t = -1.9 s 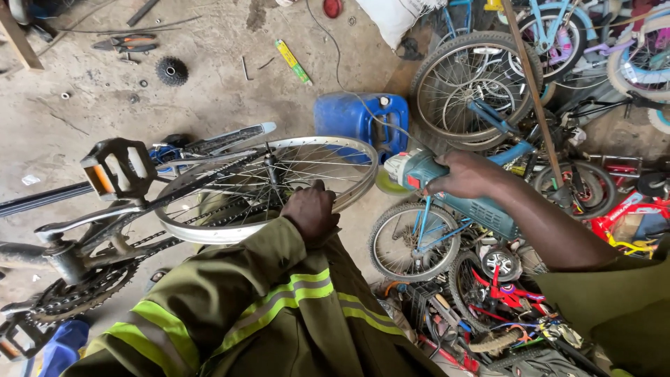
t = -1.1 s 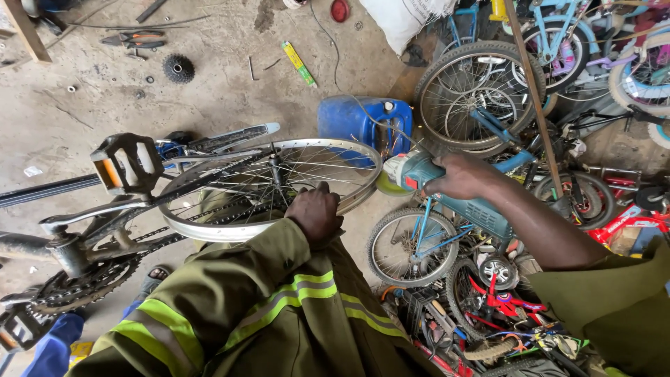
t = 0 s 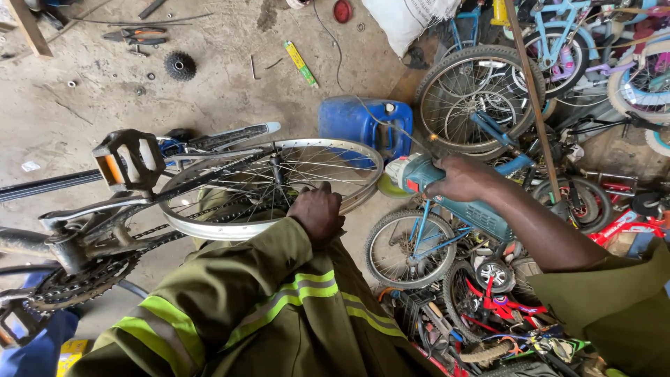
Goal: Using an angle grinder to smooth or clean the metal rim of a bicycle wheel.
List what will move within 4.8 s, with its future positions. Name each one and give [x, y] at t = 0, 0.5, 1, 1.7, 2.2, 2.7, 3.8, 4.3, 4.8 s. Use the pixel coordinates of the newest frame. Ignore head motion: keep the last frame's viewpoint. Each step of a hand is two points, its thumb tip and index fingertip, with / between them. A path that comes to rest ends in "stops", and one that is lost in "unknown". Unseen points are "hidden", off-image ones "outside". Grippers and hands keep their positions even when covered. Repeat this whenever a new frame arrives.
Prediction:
teal angle grinder: [444, 190] [464, 184] [448, 190] [446, 190] [442, 189] stops
right hand: [426, 194]/[440, 169] [451, 190]/[464, 164] [427, 193]/[445, 166] [428, 196]/[442, 168] [423, 193]/[440, 167] stops

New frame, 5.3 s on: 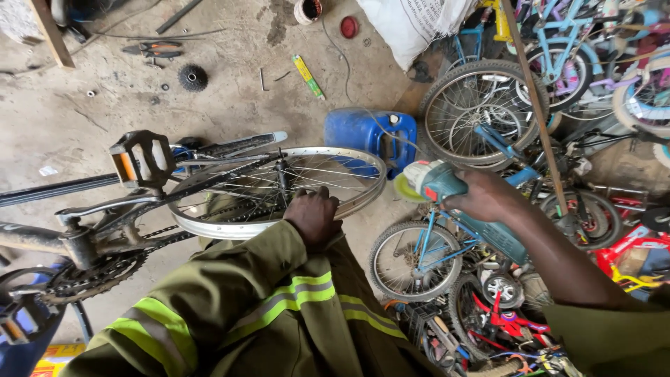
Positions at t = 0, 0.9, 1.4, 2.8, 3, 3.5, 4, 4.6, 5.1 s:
teal angle grinder: [461, 202] [443, 238] [433, 241] [444, 206] [453, 197] [401, 191] [342, 175] stops
tireless silver bicycle wheel: [281, 192] [286, 210] [286, 213] [252, 201] stops
left hand: [340, 226]/[330, 210] [352, 266]/[344, 258] [291, 235]/[286, 225] [448, 261]/[422, 240] [442, 258]/[414, 233] [379, 233]/[367, 209] [292, 276]/[285, 255] [273, 296]/[268, 280] [277, 299]/[272, 282]
right hand: [443, 211]/[458, 180] [434, 247]/[445, 211] [427, 256]/[434, 224] [457, 203]/[450, 201] [442, 207]/[448, 196] [379, 210]/[374, 206] [340, 198]/[342, 183] [336, 196]/[343, 177] [335, 192]/[351, 173]

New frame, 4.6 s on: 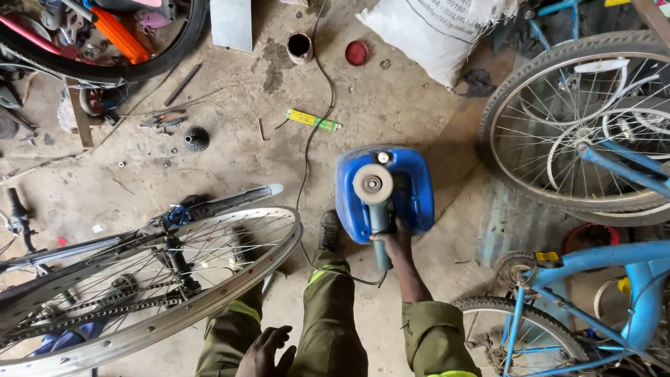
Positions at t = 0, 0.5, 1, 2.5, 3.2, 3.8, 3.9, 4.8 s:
teal angle grinder: [378, 209] [378, 211] [359, 234] stops
tireless silver bicycle wheel: [173, 278] [173, 278] [173, 278] [155, 320] [182, 303] [217, 274] [217, 275] [216, 295]
left hand: [292, 350]/[289, 330] [295, 355]/[292, 334] [220, 344]/[219, 334] [252, 270]/[259, 267] [241, 280]/[250, 273] [251, 277]/[266, 270] [251, 281]/[266, 272] [257, 292]/[264, 284]
right hand: [372, 238]/[383, 216] [370, 234]/[389, 213] [334, 270]/[351, 244] [234, 341]/[221, 314] [251, 326]/[257, 290] [179, 290]/[195, 285] [192, 262]/[206, 256] [223, 231]/[238, 228]

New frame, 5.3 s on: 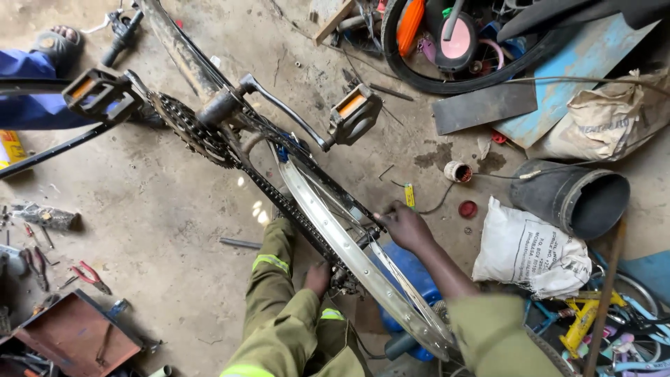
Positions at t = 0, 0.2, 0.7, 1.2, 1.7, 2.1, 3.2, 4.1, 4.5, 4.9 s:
teal angle grinder: [406, 341] [406, 341] [406, 341] [406, 341] [406, 341] [406, 341] [406, 341] [439, 290] [437, 296] [445, 323]
tireless silver bicycle wheel: [358, 251] [358, 248] [352, 242] [384, 243] [383, 210] [514, 231] [345, 255] [313, 304] [306, 302] [330, 297]
bicycle chain: [281, 204] [281, 204] [281, 204] [285, 180] [255, 170] [330, 174] stops
left hand: [330, 264]/[331, 267] [327, 261]/[339, 262] [308, 240]/[312, 240] [283, 212]/[314, 206] [278, 222]/[291, 222] [295, 211]/[286, 197] [354, 265]/[349, 264] [319, 318]/[322, 325] [312, 320]/[312, 318] [334, 338]/[334, 328]
right hand: [378, 218]/[386, 217] [366, 288]/[367, 244] [422, 368]/[426, 310] [470, 373]/[469, 326] [486, 323]/[488, 287] outside/[583, 330] [314, 308]/[335, 286] [395, 307]/[407, 311] [406, 304]/[410, 310] [412, 353]/[426, 338]

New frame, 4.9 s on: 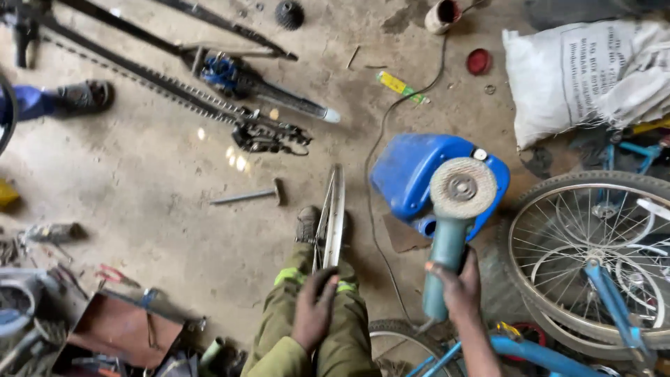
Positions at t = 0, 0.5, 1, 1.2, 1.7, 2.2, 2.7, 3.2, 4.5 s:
teal angle grinder: [453, 230] [384, 253] [389, 271] [389, 266] [390, 280] stops
left hand: [336, 283]/[336, 270] [388, 303]/[390, 291] [407, 319]/[396, 300] [409, 316]/[396, 298] [420, 347]/[424, 326] [430, 347]/[438, 329] [435, 347]/[446, 341] [432, 338]/[446, 331] [436, 338]/[447, 333]
right hand: [434, 268]/[449, 244] [386, 304]/[415, 282] [412, 265]/[406, 265] [413, 258]/[411, 251] [393, 290]/[405, 277] [395, 307]/[417, 283] [396, 308]/[421, 279] [391, 302]/[416, 278] [389, 299]/[416, 269]

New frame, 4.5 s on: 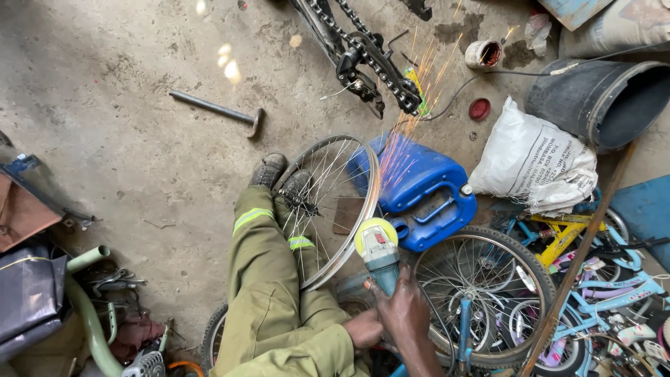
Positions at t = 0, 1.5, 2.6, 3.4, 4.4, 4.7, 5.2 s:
left hand: [397, 330]/[405, 329] [392, 335]/[405, 330] [387, 331]/[397, 326] [383, 339]/[397, 319] [386, 340]/[400, 322] [384, 332]/[399, 323] [388, 336]/[402, 325]

